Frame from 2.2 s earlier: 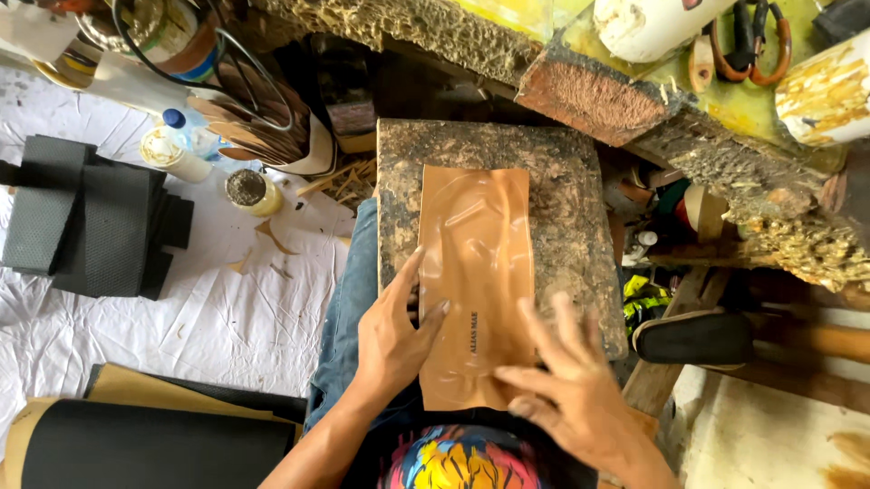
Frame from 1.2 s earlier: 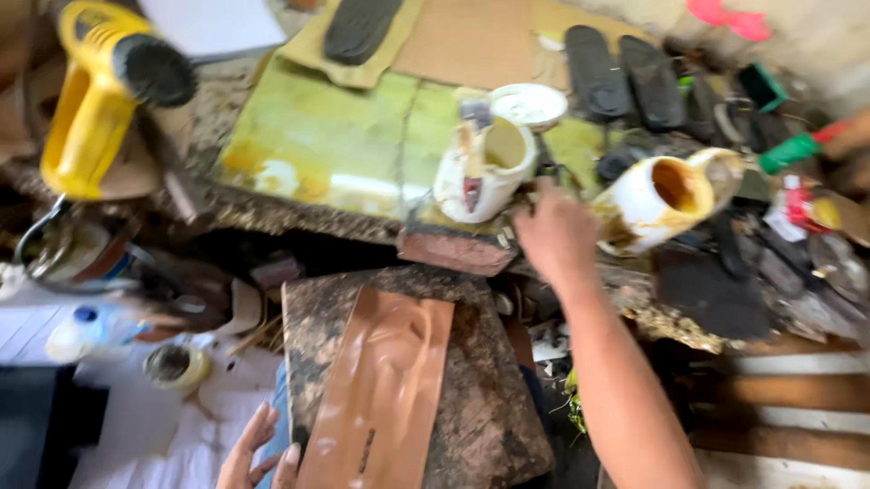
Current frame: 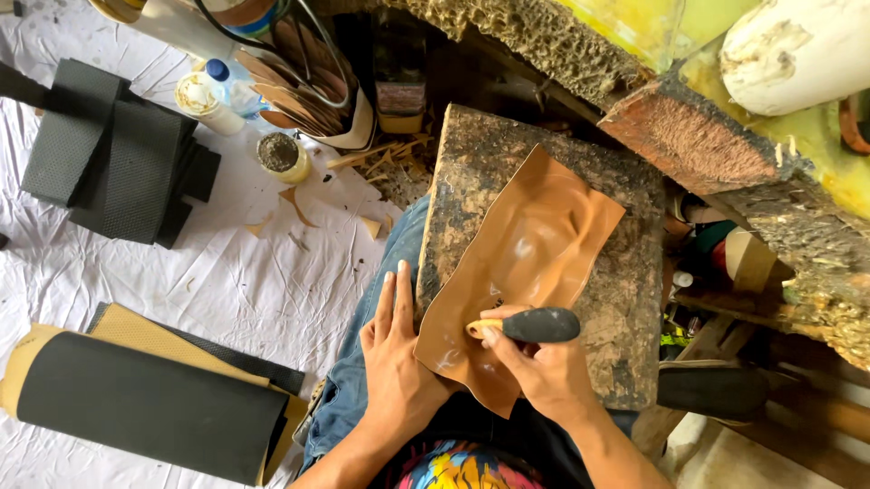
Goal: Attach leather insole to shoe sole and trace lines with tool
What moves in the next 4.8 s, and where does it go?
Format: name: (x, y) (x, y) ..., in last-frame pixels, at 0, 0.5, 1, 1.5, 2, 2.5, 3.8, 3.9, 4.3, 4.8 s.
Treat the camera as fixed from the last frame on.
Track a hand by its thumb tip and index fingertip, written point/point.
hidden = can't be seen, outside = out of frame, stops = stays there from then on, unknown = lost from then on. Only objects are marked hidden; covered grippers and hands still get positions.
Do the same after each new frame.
wooden-handled tool with black end: (527, 326) (536, 340) (548, 358) (565, 334) (567, 319) (548, 309) (607, 341) (595, 332) (620, 332) (601, 306)
left hand: (473, 353)/(452, 303) (475, 347)/(453, 320) (468, 348)/(451, 321) (465, 347)/(451, 322) (472, 349)/(455, 317) (472, 351)/(454, 317) (491, 378)/(489, 330) (490, 375)/(489, 327) (465, 315)/(464, 279) (492, 312)/(489, 259)
right hand: (487, 335)/(481, 324) (501, 347)/(496, 334) (510, 358)/(507, 343) (526, 324)/(528, 307) (529, 309)/(526, 300) (510, 306)/(508, 296) (571, 328)/(570, 311) (560, 324)/(556, 304) (582, 324)/(577, 313) (556, 303)/(552, 291)

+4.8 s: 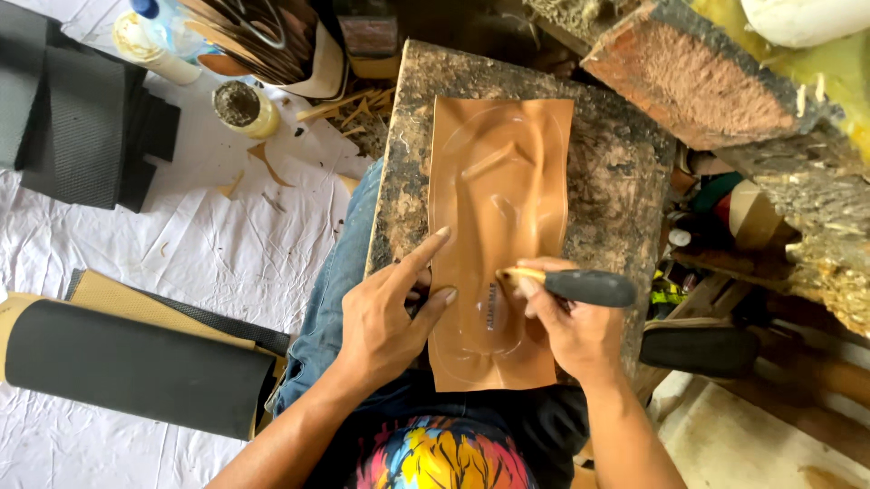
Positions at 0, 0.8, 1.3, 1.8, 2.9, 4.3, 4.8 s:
wooden-handled tool with black end: (571, 284) (534, 338) (591, 345) (534, 343) (545, 353) (525, 369) (535, 343)
left hand: (449, 292)/(443, 234) (451, 294)/(444, 247) (451, 298)/(448, 253) (456, 300)/(447, 249) (447, 293)/(442, 249) (442, 305)/(427, 232) (445, 301)/(423, 235)
right hand: (520, 280)/(518, 266) (486, 332)/(487, 322) (539, 339)/(541, 321) (484, 333)/(487, 323) (499, 355)/(500, 337) (477, 365)/(476, 346) (494, 337)/(498, 320)

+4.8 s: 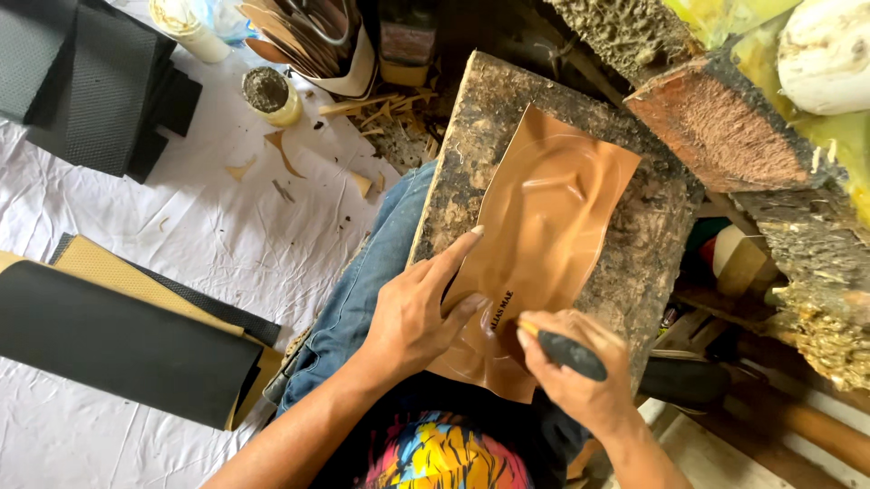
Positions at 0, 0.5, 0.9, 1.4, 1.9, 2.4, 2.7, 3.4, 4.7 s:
tan leather insole piece: (533, 253) (536, 256) (536, 254) (536, 255) (538, 256) (539, 259) (536, 256) (540, 272) (523, 282)
wooden-handled tool with black end: (561, 348) (582, 323) (588, 318) (598, 295) (588, 311) (590, 328) (582, 344) (634, 385) (602, 370)
left hand: (484, 299)/(471, 235) (484, 302)/(479, 233) (485, 301)/(480, 230) (485, 300)/(478, 230) (485, 300)/(480, 233) (480, 301)/(473, 229) (471, 303)/(473, 235) (464, 310)/(472, 246) (448, 327)/(449, 270)
right hand: (522, 338)/(527, 323) (535, 295)/(539, 282) (541, 296)/(541, 283) (546, 280)/(549, 269) (543, 293)/(543, 282) (536, 316)/(535, 301) (538, 338)/(531, 325) (591, 370)/(590, 354) (566, 353)/(566, 333)

